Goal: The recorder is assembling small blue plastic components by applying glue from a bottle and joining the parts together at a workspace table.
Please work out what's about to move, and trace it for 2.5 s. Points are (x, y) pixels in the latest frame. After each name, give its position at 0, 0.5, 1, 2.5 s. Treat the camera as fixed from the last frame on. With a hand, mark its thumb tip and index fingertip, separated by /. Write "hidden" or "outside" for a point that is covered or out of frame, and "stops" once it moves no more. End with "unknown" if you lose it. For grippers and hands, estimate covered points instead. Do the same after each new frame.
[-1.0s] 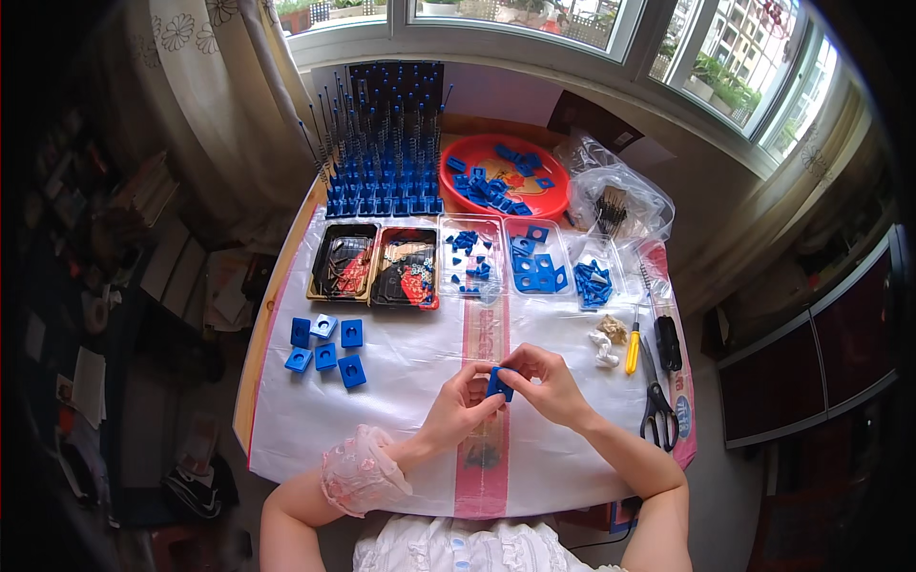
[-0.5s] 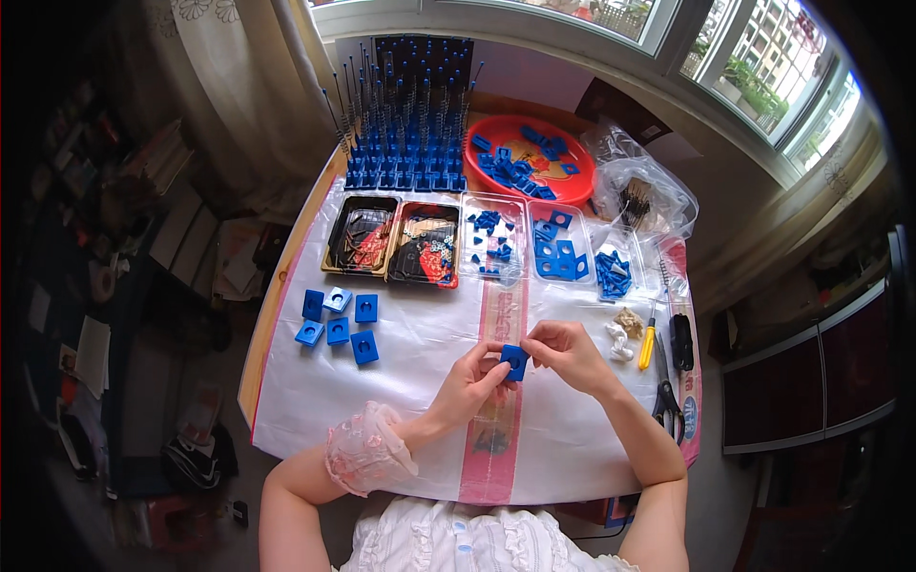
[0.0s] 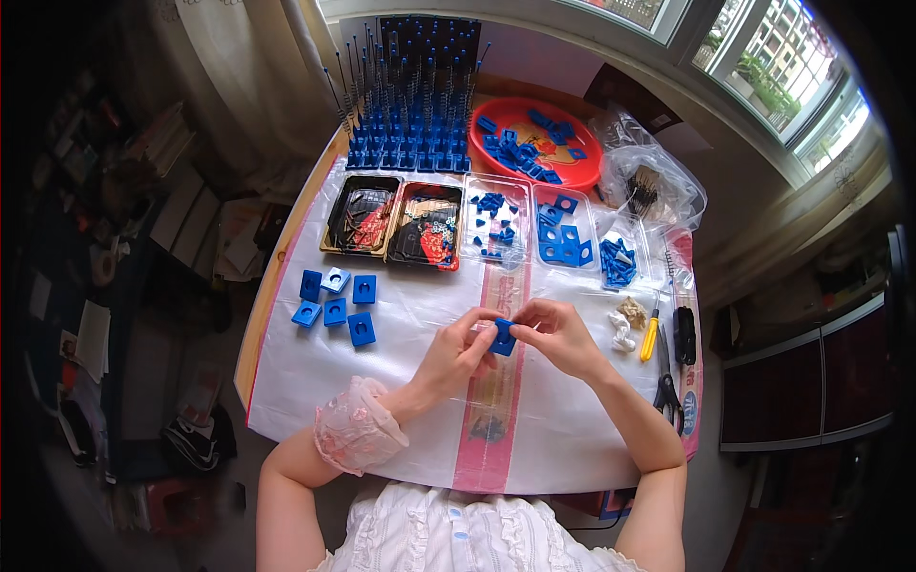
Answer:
blue plastic square assembly: (502, 337) (431, 327) (419, 330) (419, 330)
left hand: (495, 331)/(498, 318) (498, 384)/(518, 383) (497, 376)/(516, 375) (483, 321)/(495, 306)
right hand: (515, 327)/(513, 324) (441, 317)/(441, 315) (540, 251)/(541, 241) (500, 333)/(491, 297)

